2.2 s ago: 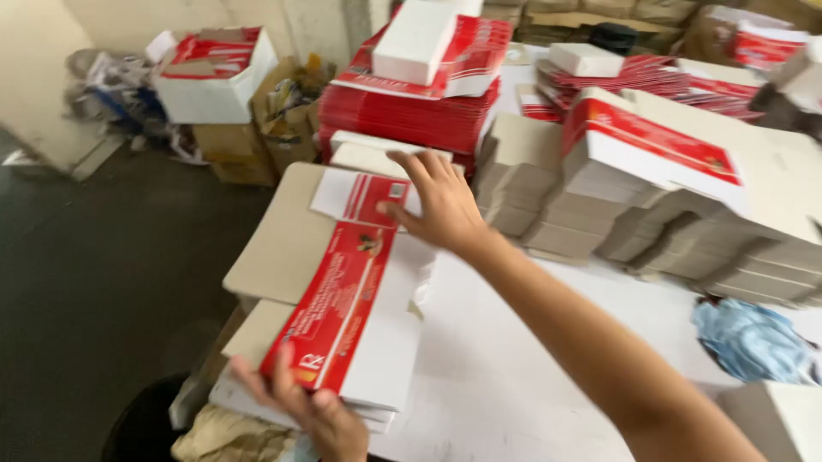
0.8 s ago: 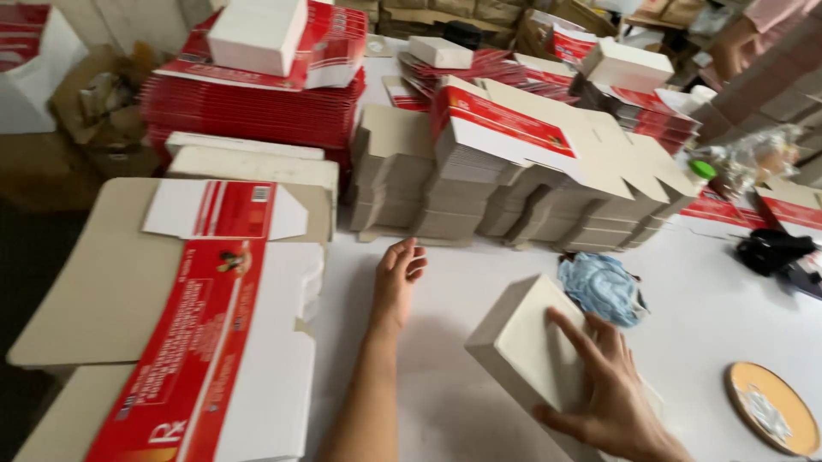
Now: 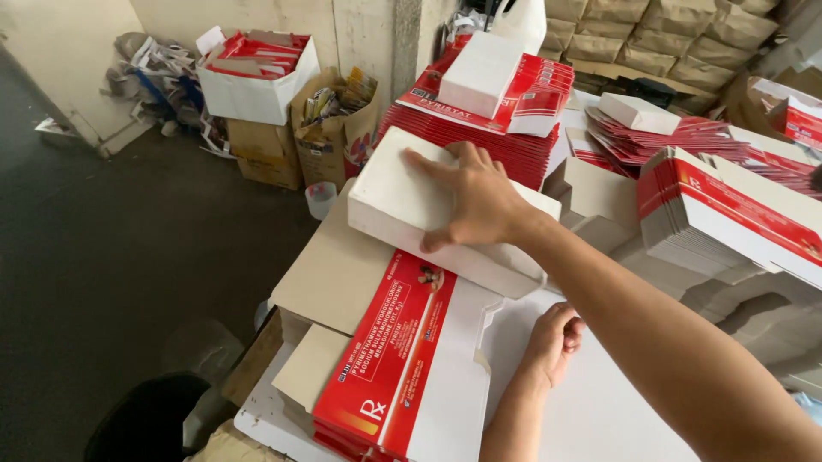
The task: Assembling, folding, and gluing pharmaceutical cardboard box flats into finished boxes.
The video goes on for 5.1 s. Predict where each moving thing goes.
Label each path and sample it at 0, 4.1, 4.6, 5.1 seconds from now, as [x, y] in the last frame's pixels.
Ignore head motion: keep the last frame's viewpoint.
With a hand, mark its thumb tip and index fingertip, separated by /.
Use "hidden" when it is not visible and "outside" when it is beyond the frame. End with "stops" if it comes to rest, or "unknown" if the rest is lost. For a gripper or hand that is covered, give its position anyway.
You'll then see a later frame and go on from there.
large white rectangular block: [447, 212] [460, 226] stops
left hand: [574, 306]/[576, 312] [661, 417]/[654, 412] [657, 424]/[648, 419] [662, 427]/[652, 422]
right hand: [430, 256]/[408, 159] outside outside outside

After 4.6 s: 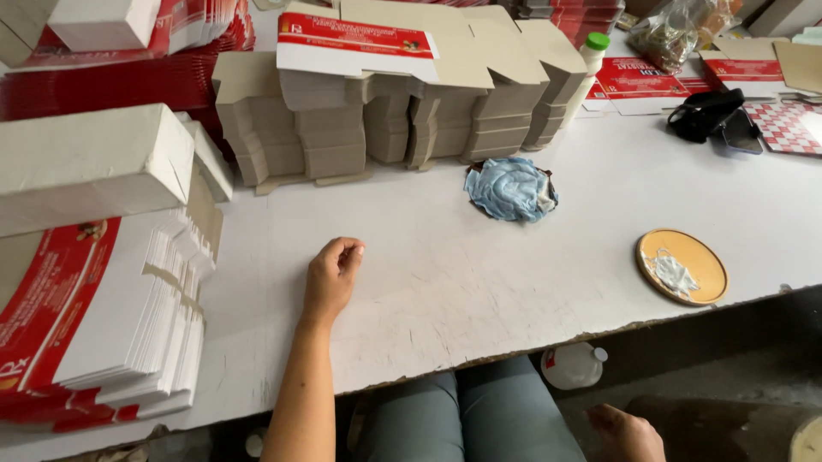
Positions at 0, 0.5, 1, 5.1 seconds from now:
left hand: [362, 250]/[360, 250] [365, 250]/[364, 250] [367, 251]/[364, 252] [398, 345]/[430, 368]
right hand: [592, 416]/[593, 412] [578, 422]/[579, 419] [573, 406]/[575, 407] unknown

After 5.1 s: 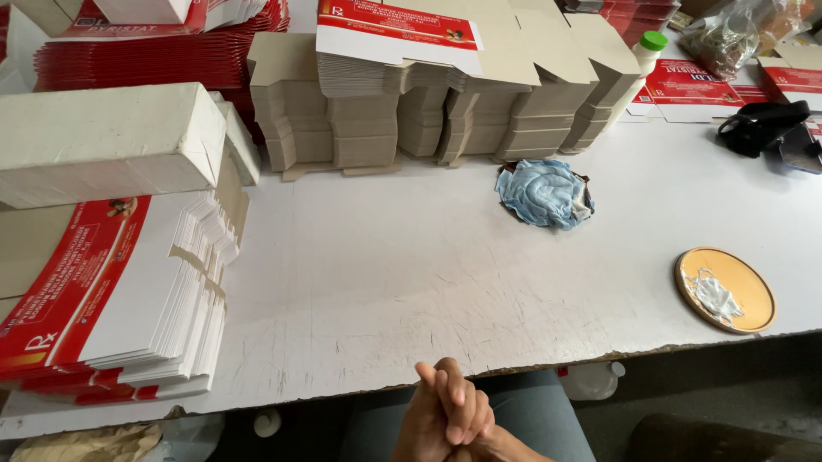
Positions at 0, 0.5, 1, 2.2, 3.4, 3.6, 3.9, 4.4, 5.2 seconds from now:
left hand: [423, 369]/[457, 397] [461, 391]/[483, 362] [433, 372]/[436, 376] [502, 362]/[496, 359] [466, 348]/[496, 372] [488, 361]/[521, 364] [489, 363]/[517, 350] [431, 342]/[472, 382] [379, 344]/[370, 353]

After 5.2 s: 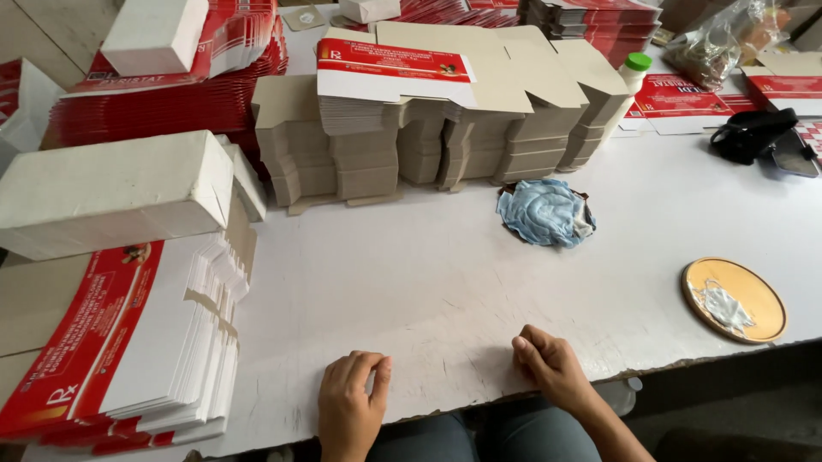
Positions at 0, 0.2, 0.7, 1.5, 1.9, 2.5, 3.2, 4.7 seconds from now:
red and white printed box flat: [426, 64] [426, 64] [426, 64] [428, 49] [446, 63] [471, 331] [460, 310] [463, 319]
right hand: [518, 338]/[527, 361] [512, 347]/[511, 350] [535, 347]/[531, 357] [470, 113]/[472, 58] [498, 123]/[477, 86] [502, 365]/[495, 350] [486, 341]/[482, 290] [480, 365]/[479, 300]

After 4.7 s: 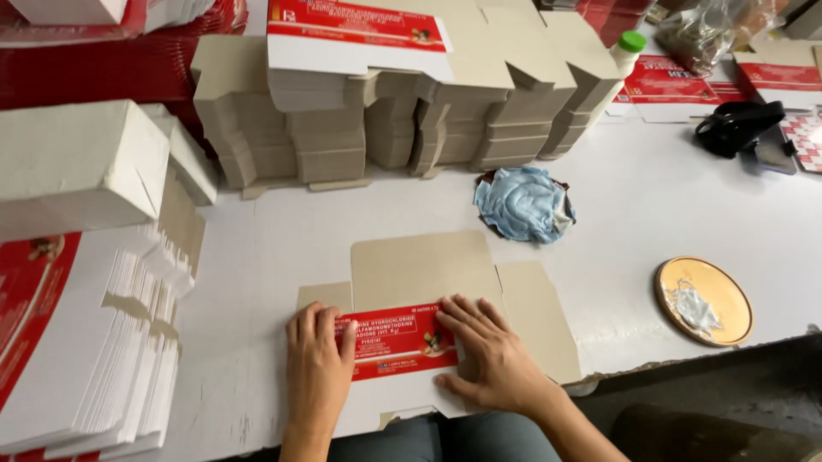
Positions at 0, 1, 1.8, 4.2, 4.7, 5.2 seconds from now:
right hand: [440, 382]/[442, 310] [432, 400]/[447, 310] [433, 400]/[448, 307] [434, 388]/[442, 304] stops

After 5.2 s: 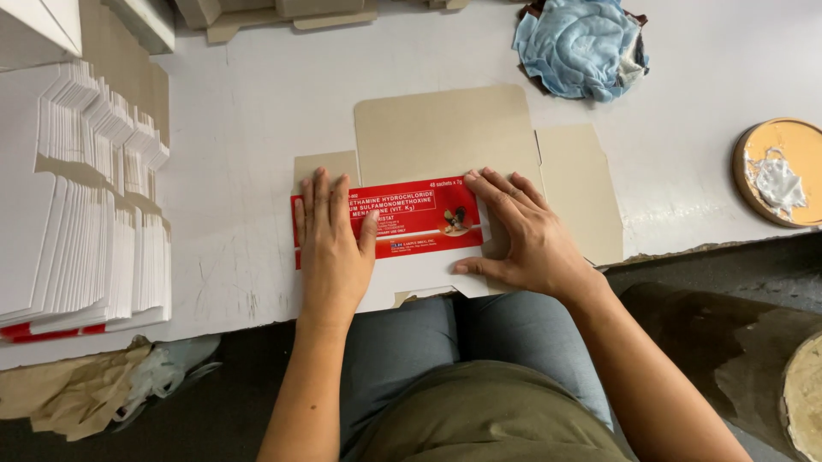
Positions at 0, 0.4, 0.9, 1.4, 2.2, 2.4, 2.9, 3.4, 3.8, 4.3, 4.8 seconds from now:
red and white printed box flat: [443, 208] [431, 207] [425, 212] [434, 217] [435, 213] stops
left hand: [376, 210]/[340, 176] [430, 191]/[414, 157] [447, 188]/[431, 181] [449, 186]/[434, 174] [453, 187]/[441, 185] [459, 189]/[443, 182] stops
right hand: [455, 275]/[471, 175] [447, 277]/[471, 176] [669, 210]/[735, 166] [729, 228]/[775, 194] [716, 200]/[751, 173] [596, 211]/[610, 182] [508, 220]/[514, 193] [502, 215]/[509, 186] stops

